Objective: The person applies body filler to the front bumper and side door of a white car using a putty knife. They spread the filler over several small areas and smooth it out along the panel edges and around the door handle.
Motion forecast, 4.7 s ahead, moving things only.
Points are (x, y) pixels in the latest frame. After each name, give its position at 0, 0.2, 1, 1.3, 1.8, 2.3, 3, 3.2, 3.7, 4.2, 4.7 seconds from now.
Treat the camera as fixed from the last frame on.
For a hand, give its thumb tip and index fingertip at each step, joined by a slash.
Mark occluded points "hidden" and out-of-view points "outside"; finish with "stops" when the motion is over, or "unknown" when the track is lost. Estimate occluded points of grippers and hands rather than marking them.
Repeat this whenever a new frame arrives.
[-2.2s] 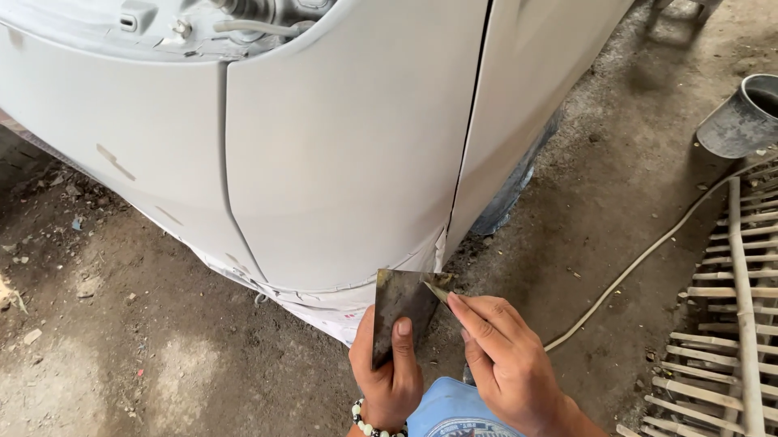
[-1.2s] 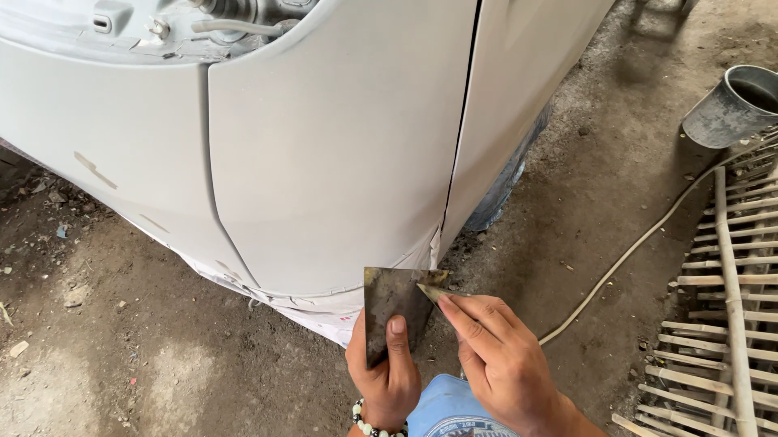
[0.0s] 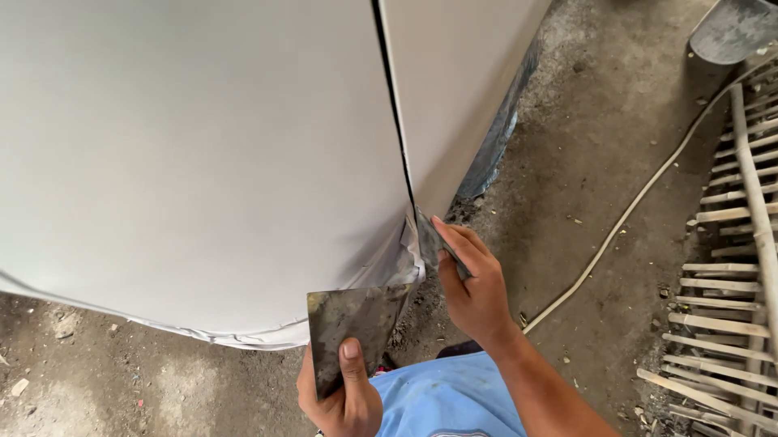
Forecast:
wide metal scraper blade with filler stains: (350, 327) (356, 322) (353, 321) (349, 320) (346, 324) (329, 332) (329, 335) (328, 335) (333, 334) (324, 335) (330, 333)
metal putty knife with dark handle: (433, 239) (428, 231) (433, 233) (433, 233) (427, 220) (430, 234) stops
left hand: (348, 342)/(344, 317) (355, 336)/(349, 312) (351, 331)/(345, 310) (347, 331)/(338, 310) (345, 333)/(333, 316) (328, 340)/(313, 325) stops
right hand: (444, 252)/(437, 220) (441, 248)/(434, 214) (441, 249)/(436, 212) (438, 250)/(437, 213) (427, 256)/(425, 217) (441, 250)/(438, 216) (440, 252)/(436, 218) (439, 251)/(436, 215) (426, 256)/(426, 219) (437, 250)/(435, 214) (432, 251)/(432, 214)

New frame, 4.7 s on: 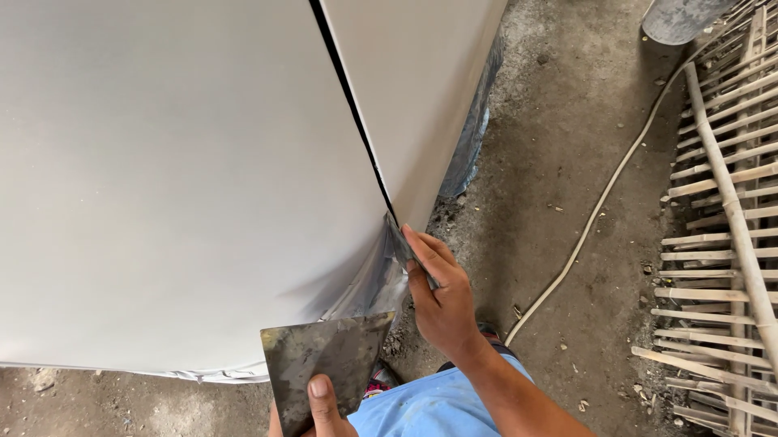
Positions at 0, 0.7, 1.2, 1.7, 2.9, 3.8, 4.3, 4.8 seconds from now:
wide metal scraper blade with filler stains: (320, 361) (319, 367) (322, 366) (351, 364) (448, 378) (475, 318) (507, 314) (527, 322)
metal putty knife with dark handle: (402, 244) (401, 250) (401, 246) (435, 313) (546, 342) (582, 264) (592, 256) (612, 269)
left hand: (314, 372)/(299, 357) (313, 377)/(297, 357) (315, 375)/(300, 357) (334, 370)/(321, 350) (431, 383)/(407, 366) (463, 328)/(431, 322) (494, 322)/(465, 312) (514, 335)/(484, 325)
right hand: (410, 263)/(404, 227) (409, 273)/(404, 237) (408, 274)/(403, 236) (463, 322)/(446, 292) (573, 342)/(539, 321) (604, 265)/(568, 251) (614, 256)/(578, 244) (631, 267)/(593, 260)

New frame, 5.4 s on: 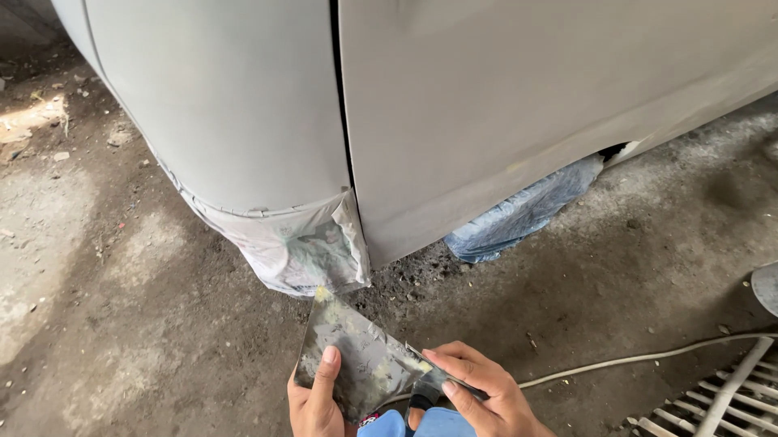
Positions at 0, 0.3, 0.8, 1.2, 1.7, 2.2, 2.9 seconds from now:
wide metal scraper blade with filler stains: (353, 356) (347, 370) (339, 406) (342, 422) (340, 421) (342, 413) (352, 382)
metal putty knife with dark handle: (435, 375) (431, 390) (424, 433) outside outside outside (435, 414)
left hand: (330, 347)/(331, 330) (325, 366)/(324, 343) (316, 405)/(317, 379) (316, 420)/(321, 395) (316, 417)/(317, 392) (319, 409)/(316, 385) (329, 379)/(328, 354)
right hand: (449, 387)/(430, 355) (445, 403)/(423, 372) outside/(414, 418) outside outside outside/(418, 436) (447, 427)/(431, 396)

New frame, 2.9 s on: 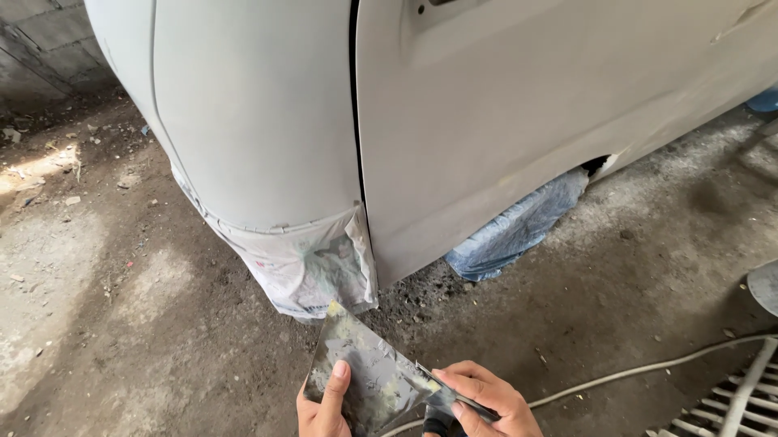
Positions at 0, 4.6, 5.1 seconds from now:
metal putty knife with dark handle: (444, 393) (449, 99) (409, 170)
right hand: (456, 406)/(439, 376) (432, 140)/(427, 92) (423, 193)/(417, 157)

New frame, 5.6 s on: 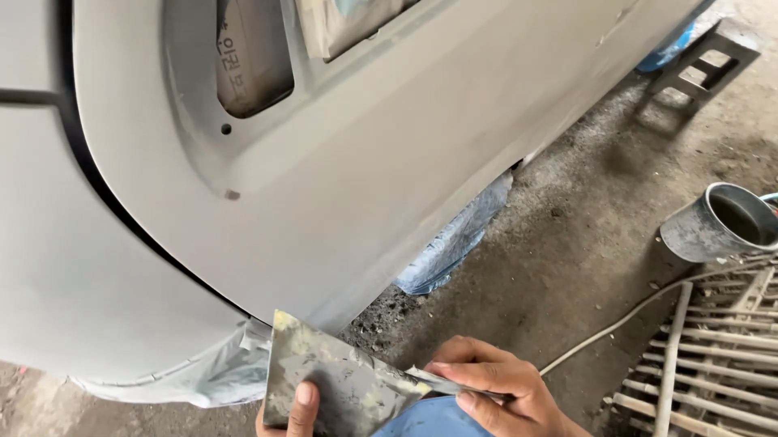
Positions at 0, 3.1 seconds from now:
wide metal scraper blade with filler stains: (331, 385) (352, 359)
metal putty knife with dark handle: (440, 382) (436, 408)
left hand: (313, 387)/(300, 353) (331, 352)/(330, 325)
right hand: (463, 400)/(442, 370) (444, 427)/(436, 395)

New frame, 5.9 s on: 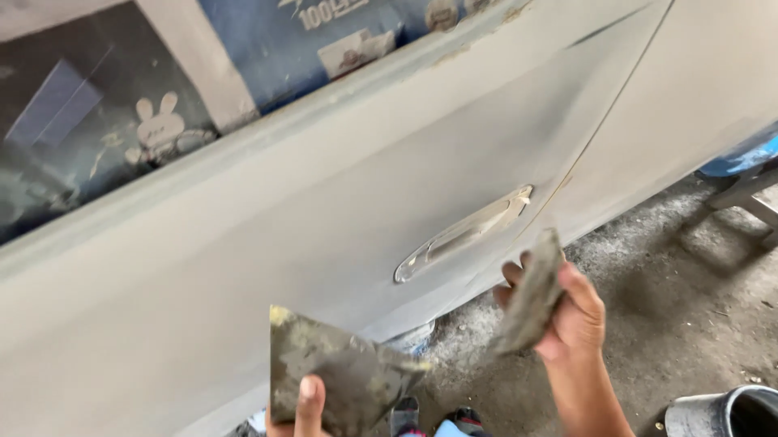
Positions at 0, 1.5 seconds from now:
wide metal scraper blade with filler stains: (333, 371) (411, 335)
metal putty knife with dark handle: (530, 297) (460, 310)
left hand: (316, 377)/(303, 346) (411, 347)/(402, 325)
right hand: (559, 275)/(545, 269) (506, 366)/(477, 313)

